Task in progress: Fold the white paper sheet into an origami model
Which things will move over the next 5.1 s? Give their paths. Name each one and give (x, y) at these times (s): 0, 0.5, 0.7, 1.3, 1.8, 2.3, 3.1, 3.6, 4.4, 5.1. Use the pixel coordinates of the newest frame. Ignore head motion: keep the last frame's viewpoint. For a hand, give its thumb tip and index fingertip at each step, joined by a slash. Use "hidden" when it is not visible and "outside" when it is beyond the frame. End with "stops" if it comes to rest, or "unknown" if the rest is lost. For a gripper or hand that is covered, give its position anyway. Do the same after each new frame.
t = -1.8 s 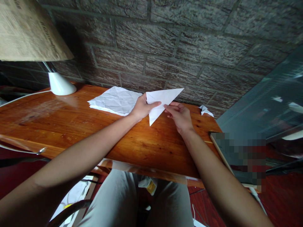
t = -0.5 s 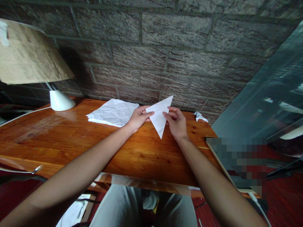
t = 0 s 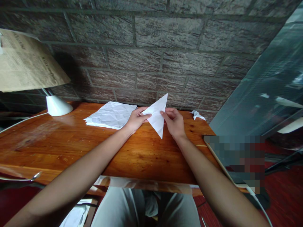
left hand: (154, 115)/(152, 109) (154, 115)/(152, 110) (154, 115)/(153, 112) (151, 107)/(149, 111) (153, 110)/(150, 108) (152, 109)/(149, 109) (151, 108)/(149, 108) stops
right hand: (161, 111)/(164, 110) (158, 112)/(157, 117) (159, 112)/(158, 117) (160, 111)/(160, 114) (159, 112)/(158, 111) (158, 112)/(158, 111) (158, 112)/(158, 110) (158, 113)/(158, 111) (160, 109)/(161, 113) (155, 115)/(162, 118)

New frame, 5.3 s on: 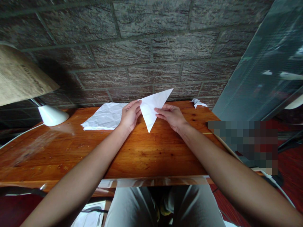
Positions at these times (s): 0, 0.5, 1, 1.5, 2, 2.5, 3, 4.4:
white paper folded into a triangle: (153, 107) (153, 107) (153, 106) (150, 109) (150, 110) (152, 114) (151, 120) (150, 119)
left hand: (143, 100)/(140, 101) (140, 98)/(139, 102) (144, 99)/(144, 101) (149, 103)/(148, 105) (143, 98)/(146, 106) (149, 107)/(147, 106) (153, 110)/(151, 110) (153, 112)/(150, 112)
right hand: (152, 108)/(159, 110) (151, 109)/(156, 110) (153, 108)/(159, 110) (152, 112)/(153, 109) (151, 112)/(152, 110) (152, 113)/(154, 111) (151, 117)/(151, 113) (151, 117)/(152, 113)

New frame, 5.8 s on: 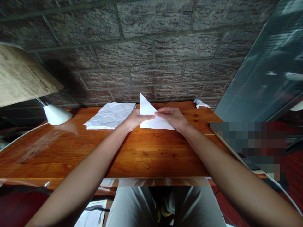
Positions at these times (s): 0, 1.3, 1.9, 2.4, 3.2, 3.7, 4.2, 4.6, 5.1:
white paper folded into a triangle: (151, 117) (150, 107) (147, 106) (148, 107) (152, 108) (149, 107) (153, 108) (159, 102) (161, 102)
left hand: (155, 117)/(154, 113) (153, 106)/(150, 104) (151, 104)/(148, 102) (153, 105)/(149, 104) (155, 106)/(151, 101) (152, 105)/(149, 102) (151, 102)/(151, 103) (159, 108)/(156, 112) (161, 111)/(159, 110)
right hand: (154, 113)/(156, 113) (150, 111)/(153, 114) (145, 114)/(148, 120) (151, 107)/(154, 118) (165, 99)/(171, 104) (164, 98)/(165, 104) (158, 106)/(161, 109) (161, 103)/(165, 107) (156, 106)/(162, 111)

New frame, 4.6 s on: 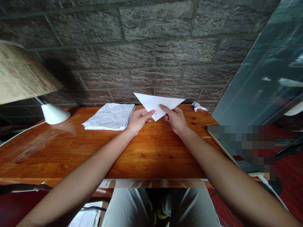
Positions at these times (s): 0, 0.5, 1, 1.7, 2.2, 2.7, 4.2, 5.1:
left hand: (157, 110)/(155, 114) (160, 113)/(158, 112) (160, 113)/(158, 113) (159, 112)/(159, 115) (159, 111)/(156, 118) (160, 112)/(157, 115) (152, 108)/(149, 110) (152, 109)/(151, 110)
right hand: (159, 105)/(163, 109) (155, 108)/(161, 113) (157, 107)/(164, 113) (155, 108)/(161, 114) (154, 108)/(158, 114) (157, 106)/(162, 111) (165, 101)/(167, 102) (161, 105)/(162, 108)

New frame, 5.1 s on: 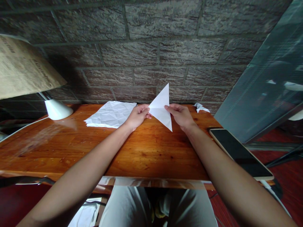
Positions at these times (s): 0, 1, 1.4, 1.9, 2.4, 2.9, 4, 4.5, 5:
white paper folded into a triangle: (163, 108) (161, 111) (158, 111) (158, 112) (160, 112) (161, 112) stops
left hand: (155, 108)/(153, 110) (155, 107)/(151, 110) (148, 101)/(148, 111) (151, 103)/(151, 112) (148, 102)/(150, 103) (155, 110)/(152, 109) (157, 114)/(154, 110) stops
right hand: (163, 105)/(164, 108) (161, 107)/(161, 109) (158, 107)/(161, 112) (158, 107)/(159, 112) (159, 108)/(160, 111) (161, 107)/(161, 110) (180, 115)/(192, 109) unknown

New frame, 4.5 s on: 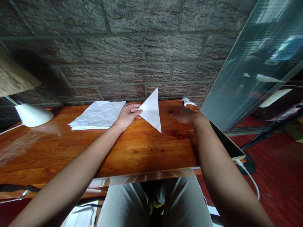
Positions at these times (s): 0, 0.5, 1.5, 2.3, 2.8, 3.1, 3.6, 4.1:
white paper folded into a triangle: (152, 111) (151, 109) (152, 113) (151, 111) (154, 112) (152, 113) (153, 117) (152, 119)
left hand: (145, 111)/(144, 107) (144, 109)/(143, 106) (145, 107)/(144, 110) (142, 102)/(141, 111) (147, 111)/(146, 111) (145, 109)/(145, 109) (149, 114)/(148, 113) (152, 119)/(150, 116)

